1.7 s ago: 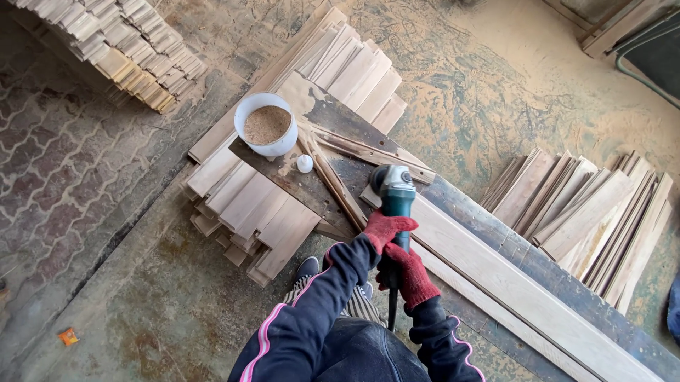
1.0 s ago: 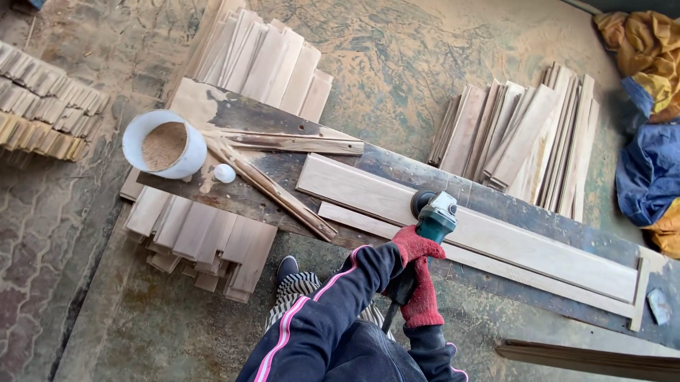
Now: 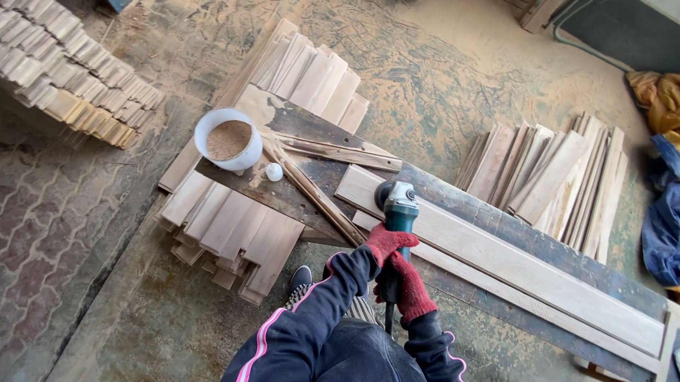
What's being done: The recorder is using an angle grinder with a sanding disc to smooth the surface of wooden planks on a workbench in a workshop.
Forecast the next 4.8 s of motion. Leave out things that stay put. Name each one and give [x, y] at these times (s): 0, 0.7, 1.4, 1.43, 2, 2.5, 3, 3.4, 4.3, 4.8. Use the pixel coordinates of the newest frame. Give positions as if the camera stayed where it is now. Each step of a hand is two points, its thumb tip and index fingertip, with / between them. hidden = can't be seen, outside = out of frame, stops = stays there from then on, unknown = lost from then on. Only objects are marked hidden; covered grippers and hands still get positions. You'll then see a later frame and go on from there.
teal angle grinder with sanding disc: [397, 223] [377, 214] [388, 213] [392, 214] [485, 279] [436, 242] [358, 204] [395, 228] [409, 247] [344, 214]
left hand: [411, 240]/[400, 229] [394, 229]/[383, 220] [403, 225]/[391, 217] [407, 228]/[394, 219] [500, 303]/[485, 290] [449, 262]/[440, 253] [374, 216]/[366, 210] [409, 242]/[398, 232] [423, 266]/[413, 256] [362, 225]/[352, 217]
right hand: [392, 253]/[389, 265] [372, 243]/[372, 255] [387, 243]/[386, 252] [391, 246]/[390, 255] [476, 307]/[449, 309] [431, 273]/[416, 280] [350, 235]/[353, 243] [388, 259]/[388, 267] [405, 278]/[392, 288] [335, 246]/[339, 254]

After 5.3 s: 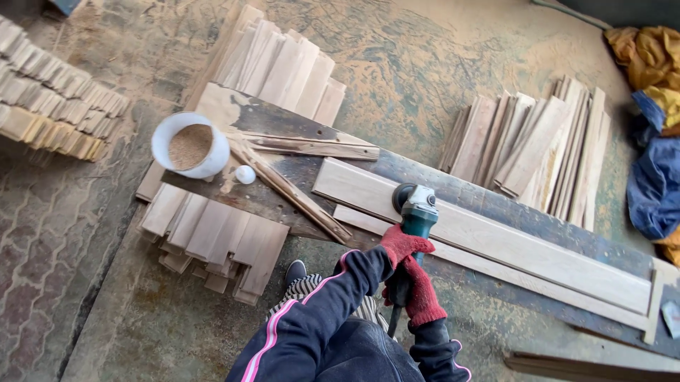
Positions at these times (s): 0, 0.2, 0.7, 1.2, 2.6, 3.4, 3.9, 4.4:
teal angle grinder with sanding disc: [414, 228] [443, 240] [370, 214] [345, 200] [324, 213] [429, 235] [363, 213] [327, 213]
left hand: [428, 247]/[418, 239] [455, 259]/[443, 249] [388, 229]/[377, 222] [361, 207]/[352, 202] [345, 219]/[335, 214] [442, 255]/[429, 243] [378, 228]/[369, 221] [346, 222]/[337, 214]
right hand: [409, 259]/[393, 270] [435, 267]/[413, 274] [369, 248]/[365, 257] [340, 234]/[343, 241] [322, 248]/[328, 253] [421, 261]/[399, 270] [353, 246]/[348, 257] [320, 247]/[325, 253]

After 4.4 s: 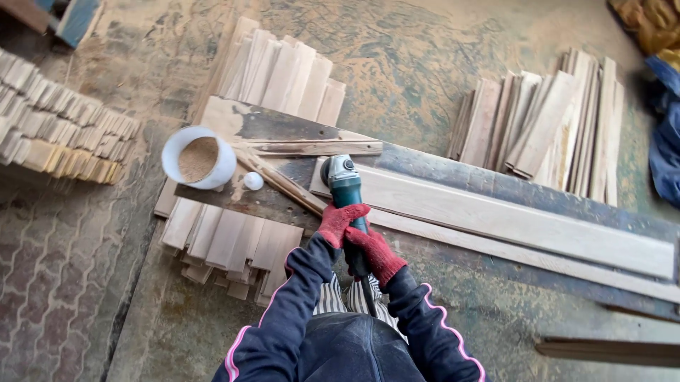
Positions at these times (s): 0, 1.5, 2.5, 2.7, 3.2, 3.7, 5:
teal angle grinder with sanding disc: [348, 202] [345, 202] [487, 245] [460, 239] [368, 218] [396, 224] [460, 227]
left hand: [368, 209]/[357, 203] [366, 208]/[354, 204] [508, 265]/[491, 253] [478, 257]/[464, 246] [383, 223]/[370, 216] [412, 232]/[397, 224] [465, 237]/[449, 228]
right hand: [345, 234]/[350, 241] [347, 235]/[351, 242] [485, 276]/[464, 285] [460, 272]/[444, 280] [368, 256]/[372, 261] [399, 260]/[399, 263] [474, 257]/[470, 265]

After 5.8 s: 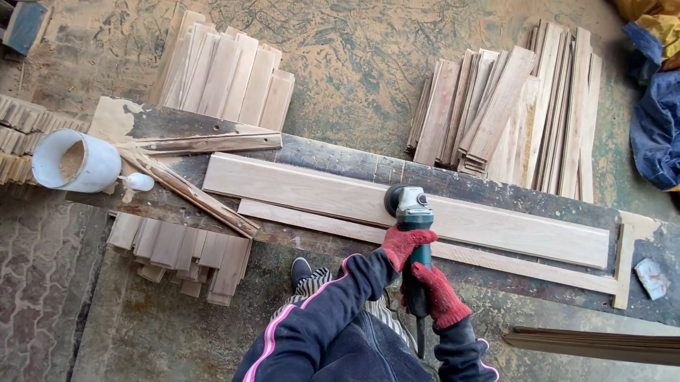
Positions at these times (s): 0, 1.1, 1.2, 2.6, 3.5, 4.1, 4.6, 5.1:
teal angle grinder with sanding disc: [414, 232] [400, 239] [381, 233] [410, 233] [449, 249] [363, 225] [312, 218] [404, 220]
left hand: [430, 236]/[423, 230] [415, 247]/[411, 239] [396, 240]/[392, 234] [426, 240]/[420, 233] [468, 260]/[456, 247] [375, 231]/[373, 225] [331, 226]/[331, 226] [422, 236]/[414, 229]
right hand: [418, 268]/[410, 271] [403, 281]/[398, 281] [386, 274]/[383, 273] [413, 272]/[406, 272] [448, 286]/[438, 288] [362, 261]/[356, 266] [311, 254]/[320, 253] [396, 255]/[397, 258]

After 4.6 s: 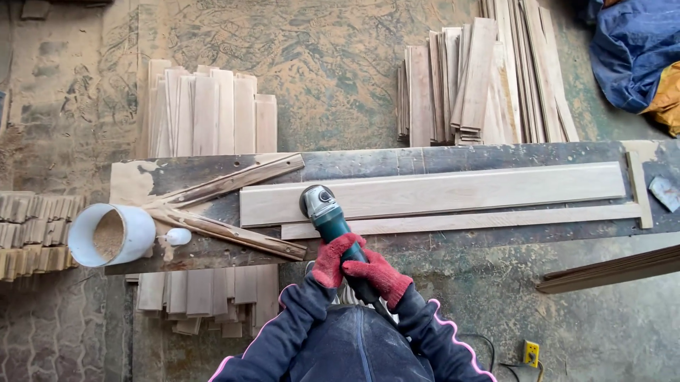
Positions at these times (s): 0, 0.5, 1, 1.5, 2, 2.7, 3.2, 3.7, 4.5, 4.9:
teal angle grinder with sanding disc: [335, 230] [422, 212] [438, 216] [342, 221] [416, 214] [360, 221] [458, 222] [448, 218] [355, 233] [438, 230]
left hand: [356, 233]/[355, 233] [442, 223]/[432, 218] [455, 229]/[447, 222] [364, 225]/[357, 224] [432, 225]/[423, 218] [381, 225]/[372, 225] [472, 235]/[461, 227] [463, 229]/[445, 220] [374, 238]/[366, 234] [454, 238]/[442, 230]
right hand: [344, 265]/[350, 262] [425, 246]/[425, 249] [440, 250]/[431, 252] [352, 254]/[358, 253] [412, 247]/[414, 250] [366, 257]/[372, 256] [455, 253]/[454, 258] [448, 251]/[448, 258] [359, 269]/[364, 270] [441, 263]/[436, 269]

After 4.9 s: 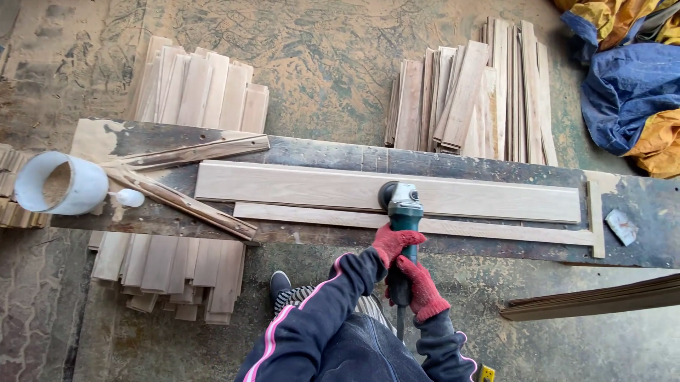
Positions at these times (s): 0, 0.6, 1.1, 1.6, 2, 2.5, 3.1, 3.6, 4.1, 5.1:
teal angle grinder with sanding disc: [403, 227] [383, 223] [301, 224] [359, 212] [342, 209] [417, 213] [314, 203] [257, 199] [356, 210] [432, 217]
left hand: [417, 237]/[408, 229] [397, 234]/[391, 228] [323, 227]/[314, 223] [375, 219]/[365, 214] [365, 213]/[354, 211] [431, 222]/[423, 219] [329, 208]/[326, 206] [279, 201]/[274, 201] [375, 217]/[365, 212] [449, 228]/[438, 223]
right hand: [399, 259]/[396, 265] [383, 258]/[378, 261] [304, 258]/[313, 260] [354, 243]/[357, 250] [348, 241]/[353, 247] [417, 242]/[405, 251] [317, 230]/[316, 243] [255, 228]/[266, 235] [358, 239]/[362, 246] [434, 248]/[423, 253]

